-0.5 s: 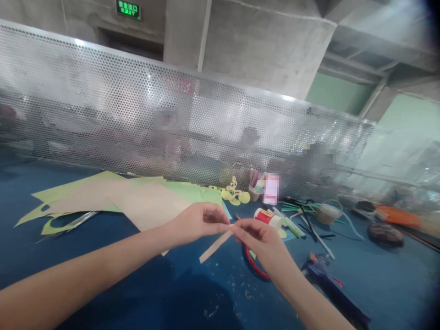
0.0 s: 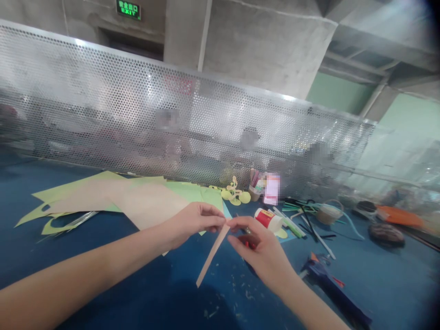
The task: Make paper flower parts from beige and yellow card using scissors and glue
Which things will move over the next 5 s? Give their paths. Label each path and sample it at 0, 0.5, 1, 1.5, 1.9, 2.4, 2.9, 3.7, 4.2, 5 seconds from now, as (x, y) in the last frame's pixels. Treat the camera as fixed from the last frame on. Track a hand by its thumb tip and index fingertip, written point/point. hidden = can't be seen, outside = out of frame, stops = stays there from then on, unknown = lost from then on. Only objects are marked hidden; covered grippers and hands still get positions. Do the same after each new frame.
beige paper strip: (213, 253) (225, 221) (227, 206) (230, 207) (242, 209) (247, 216) (251, 218) (247, 213) (233, 225) (221, 246)
left hand: (228, 223)/(227, 226) (231, 226)/(230, 225) (233, 229)/(233, 226) (232, 229)/(230, 231) (234, 231)/(231, 228) (233, 231)/(233, 233) (233, 227)/(232, 230) (234, 229)/(232, 232) (233, 227)/(231, 229) (231, 227)/(230, 226)
right hand: (232, 235)/(229, 227) (235, 230)/(232, 229) (237, 226)/(246, 221) (235, 231)/(236, 227) (236, 227)/(241, 221) (236, 225)/(238, 230) (238, 223)/(238, 224) (238, 223)/(252, 226) (237, 225)/(234, 224) (234, 226)/(233, 230)

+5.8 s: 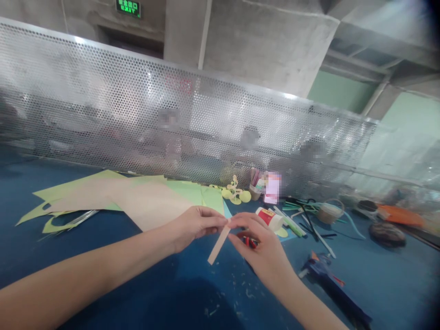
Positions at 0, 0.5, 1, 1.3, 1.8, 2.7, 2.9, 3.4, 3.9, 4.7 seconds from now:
beige paper strip: (219, 243) (229, 215) (230, 214) (231, 213) (231, 216) (236, 214) (236, 217) (236, 215) (233, 217) (231, 226)
left hand: (229, 221)/(228, 223) (231, 226)/(229, 227) (233, 230)/(232, 227) (235, 230)/(232, 228) (234, 231)/(232, 230) (233, 230)/(232, 230) stops
right hand: (234, 234)/(229, 228) (237, 230)/(236, 230) (238, 228)/(239, 230) (238, 227)/(238, 229) (235, 227)/(237, 230) (236, 225)/(241, 219) (234, 226)/(236, 230) (236, 226)/(241, 225) (237, 228)/(232, 225) (236, 229)/(232, 228)

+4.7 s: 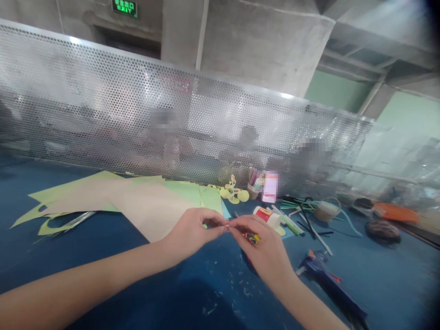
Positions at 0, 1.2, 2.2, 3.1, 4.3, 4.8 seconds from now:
left hand: (228, 228)/(229, 229) (226, 219)/(225, 224) (232, 227)/(230, 223) (234, 223)/(235, 224) stops
right hand: (234, 228)/(230, 228) (230, 234)/(226, 225) (236, 227)/(237, 229) (241, 230)/(238, 227) (239, 223)/(243, 211) (239, 225)/(241, 211)

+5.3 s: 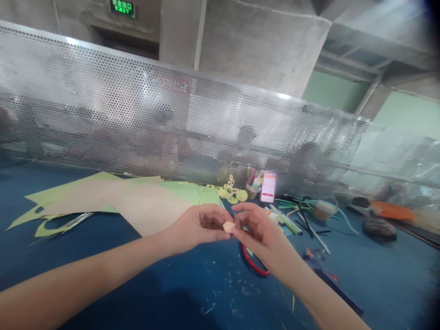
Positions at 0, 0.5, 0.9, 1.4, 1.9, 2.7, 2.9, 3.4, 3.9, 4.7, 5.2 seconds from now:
beige paper strip: (228, 226) (230, 230) (226, 232) (219, 240) (219, 244) (219, 246) (220, 248) (219, 247) (220, 248) (221, 243) (222, 245)
left hand: (230, 237)/(231, 226) (232, 240)/(232, 228) (232, 237)/(229, 232) (222, 246)/(222, 242) (220, 252)/(222, 245) (222, 255)/(222, 245) (222, 256)/(223, 246) (222, 256)/(221, 246) (223, 256)/(221, 248) (223, 250)/(222, 244) (224, 250)/(222, 245)
right hand: (235, 229)/(234, 212) (234, 231)/(233, 213) (231, 234)/(229, 216) (224, 243)/(220, 227) (219, 245)/(221, 230) (221, 248)/(220, 234) (223, 251)/(221, 233) (221, 248)/(221, 235) (222, 249)/(221, 235) (225, 244)/(223, 237) (225, 245)/(223, 238)

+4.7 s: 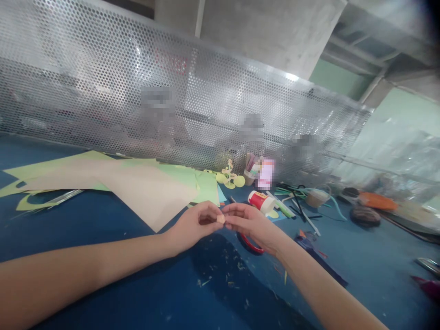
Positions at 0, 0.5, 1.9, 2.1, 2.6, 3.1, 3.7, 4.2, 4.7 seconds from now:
left hand: (223, 225)/(222, 220) (224, 226)/(222, 222) (223, 220)/(220, 219) (223, 221)/(220, 220) (223, 219)/(221, 219) (223, 225)/(223, 218) (223, 225)/(225, 218) (220, 214)/(223, 220) (220, 211)/(223, 224)
right hand: (226, 219)/(223, 213) (225, 220)/(223, 214) (223, 219)/(224, 211) (222, 220)/(223, 212) (222, 219)/(224, 224) (223, 218)/(224, 224) (223, 220)/(226, 225) (225, 213)/(225, 220) (223, 219)/(219, 210)

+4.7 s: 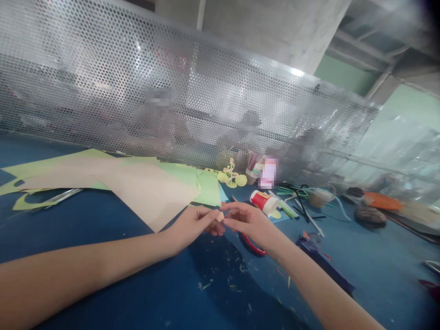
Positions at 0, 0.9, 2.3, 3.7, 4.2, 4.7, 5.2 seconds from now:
left hand: (222, 213)/(225, 226) (222, 217)/(227, 216) (224, 221)/(228, 213) stops
right hand: (225, 221)/(221, 211) (226, 219)/(225, 217) (226, 219)/(227, 223) (226, 217)/(225, 216) stops

